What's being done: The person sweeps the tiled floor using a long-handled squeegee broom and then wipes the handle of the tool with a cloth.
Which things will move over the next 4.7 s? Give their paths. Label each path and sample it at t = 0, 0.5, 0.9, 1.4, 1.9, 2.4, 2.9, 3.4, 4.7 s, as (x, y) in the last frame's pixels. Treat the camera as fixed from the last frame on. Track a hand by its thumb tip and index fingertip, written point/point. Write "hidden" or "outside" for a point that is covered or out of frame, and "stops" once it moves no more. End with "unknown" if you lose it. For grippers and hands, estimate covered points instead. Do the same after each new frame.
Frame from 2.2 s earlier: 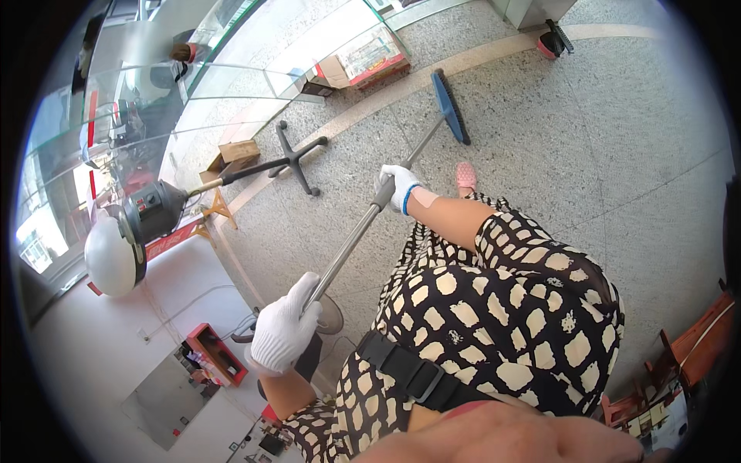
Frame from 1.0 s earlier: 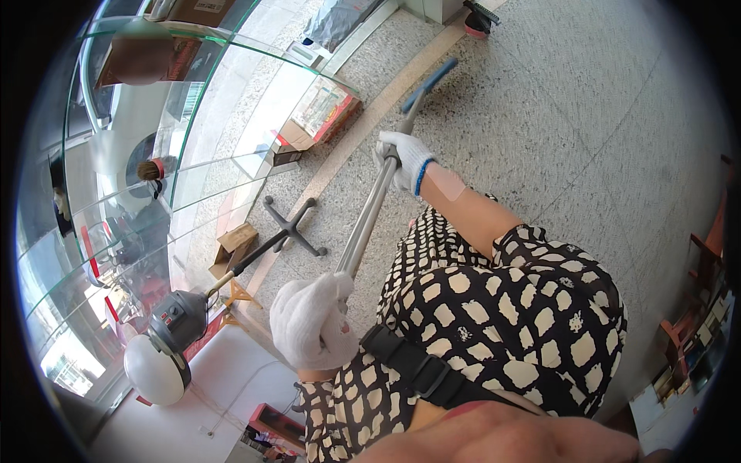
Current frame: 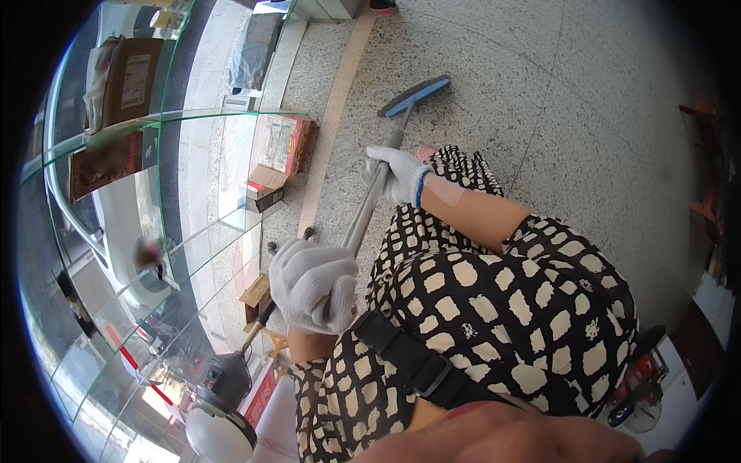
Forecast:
blue broom with long metal handle: (382, 170) (432, 224) (513, 221) (533, 241) (523, 196) (512, 222) (486, 160) (537, 209) (566, 222)
left hand: (351, 268)/(349, 268) (333, 384)/(340, 376) (476, 278)/(480, 276) (550, 248)/(542, 242) (550, 232)/(542, 243) (567, 277)/(540, 286) (507, 221)/(503, 229) (544, 267)/(532, 258) (601, 247)/(592, 246)
right hand: (371, 150)/(376, 157) (415, 174)/(415, 179) (497, 182)/(494, 187) (519, 223)/(519, 225) (489, 163)/(488, 168) (466, 183)/(469, 193) (463, 120)/(463, 126) (515, 170)/(512, 179) (541, 186)/(541, 193)

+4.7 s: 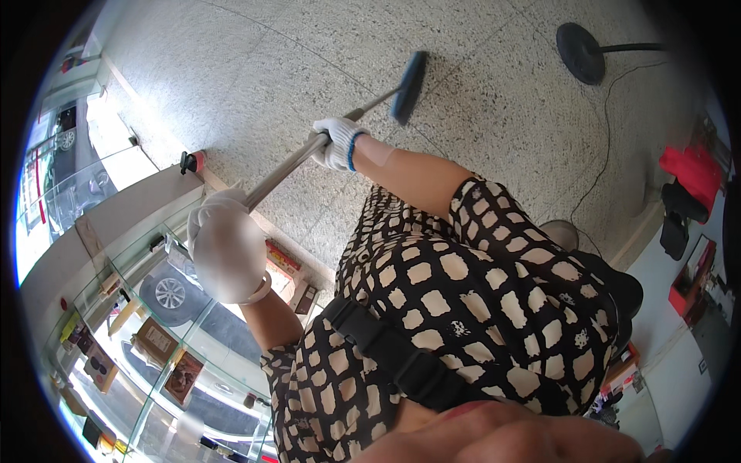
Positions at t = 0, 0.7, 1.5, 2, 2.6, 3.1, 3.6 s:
blue broom with long metal handle: (321, 140) (328, 122) (168, 112) (343, 86) (506, 114) (483, 51) (301, 116)
left hand: (213, 219)/(232, 212) (236, 154)/(239, 157) (99, 191)/(111, 195) (238, 104)/(246, 99) (492, 65)/(491, 72) (443, 37)/(439, 37) (241, 197)/(242, 189)
right hand: (315, 126)/(321, 130) (364, 106)/(364, 110) (196, 101)/(197, 106) (391, 81)/(385, 90) (507, 130)/(509, 134) (485, 56)/(484, 57) (308, 108)/(313, 114)

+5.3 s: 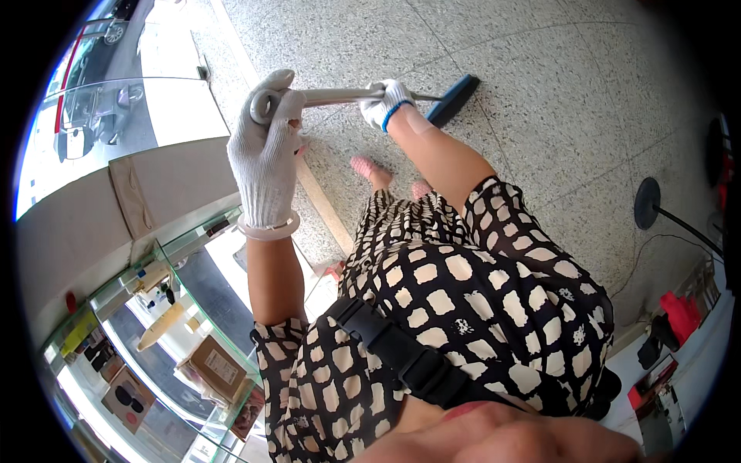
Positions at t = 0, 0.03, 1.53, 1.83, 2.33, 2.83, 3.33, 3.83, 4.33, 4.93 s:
blue broom with long metal handle: (373, 94) (365, 88) outside outside outside outside outside outside outside outside
left hand: (297, 97)/(291, 80) (288, 89)/(282, 73) outside outside outside outside/(163, 1) outside unknown
right hand: (378, 87)/(385, 90) (371, 80)/(378, 83) outside outside/(367, 3) (351, 5)/(347, 4) outside outside outside outside outside

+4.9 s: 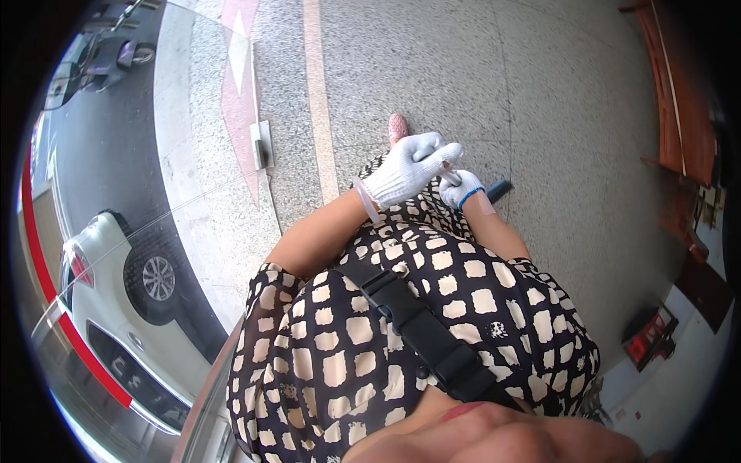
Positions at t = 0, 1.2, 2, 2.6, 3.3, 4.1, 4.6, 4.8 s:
blue broom with long metal handle: (453, 178) outside outside outside hidden outside outside outside
left hand: (454, 152)/(443, 166) outside outside unknown
right hand: (450, 170)/(449, 170) outside (172, 0)/outside outside outside outside (428, 29)/(429, 30) (434, 20)/(434, 22)

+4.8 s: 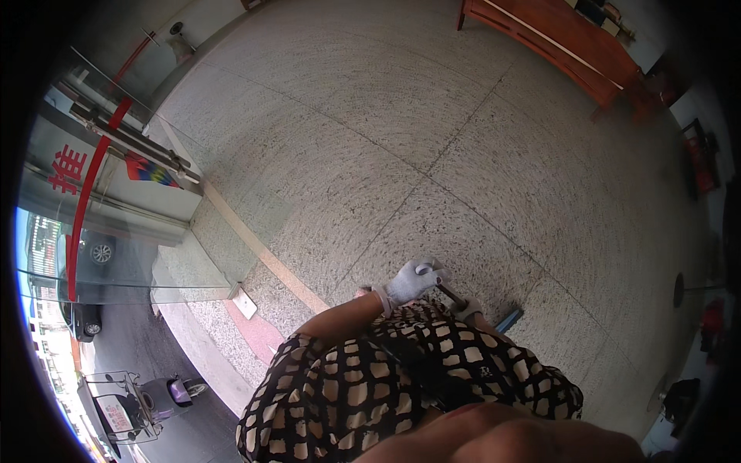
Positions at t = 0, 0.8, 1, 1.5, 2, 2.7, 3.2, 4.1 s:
blue broom with long metal handle: (461, 303) (363, 162) (362, 131) (497, 128) (542, 175) (538, 58) (583, 65) (565, 48)
left hand: (444, 275)/(447, 276) (323, 158)/(316, 165) (338, 122)/(327, 127) (480, 85)/(471, 88) (552, 133)/(547, 135) (547, 34)/(542, 30) (593, 48)/(589, 43) (573, 25)/(570, 24)
right hand: (462, 298)/(464, 301) (369, 167)/(371, 171) (361, 144)/(363, 147) (492, 147)/(496, 152) (531, 199)/(535, 204) (523, 74)/(526, 77) (570, 79)/(571, 83) (552, 65)/(556, 68)

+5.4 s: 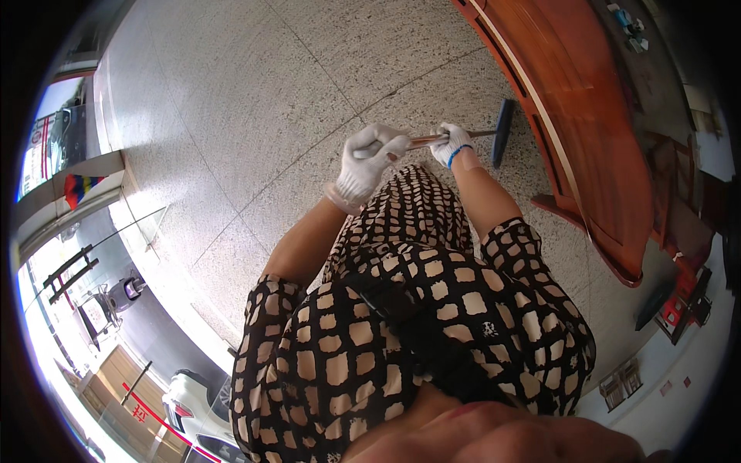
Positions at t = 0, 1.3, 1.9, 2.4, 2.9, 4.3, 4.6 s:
blue broom with long metal handle: (440, 139) (361, 162) (408, 57) (316, 54) (267, 238) (175, 289) (168, 292)
left hand: (402, 143)/(398, 149) (298, 219)/(295, 208) (360, 36)/(358, 34) (282, 93)/(279, 94) (258, 326)/(261, 319) (148, 330)/(153, 328) (151, 313)/(152, 316)
right hand: (446, 125)/(446, 130) (392, 134)/(392, 141) (428, 69)/(429, 68) (326, 52)/(328, 55) (276, 232)/(279, 232) (196, 271)/(196, 269) (183, 277)/(183, 275)

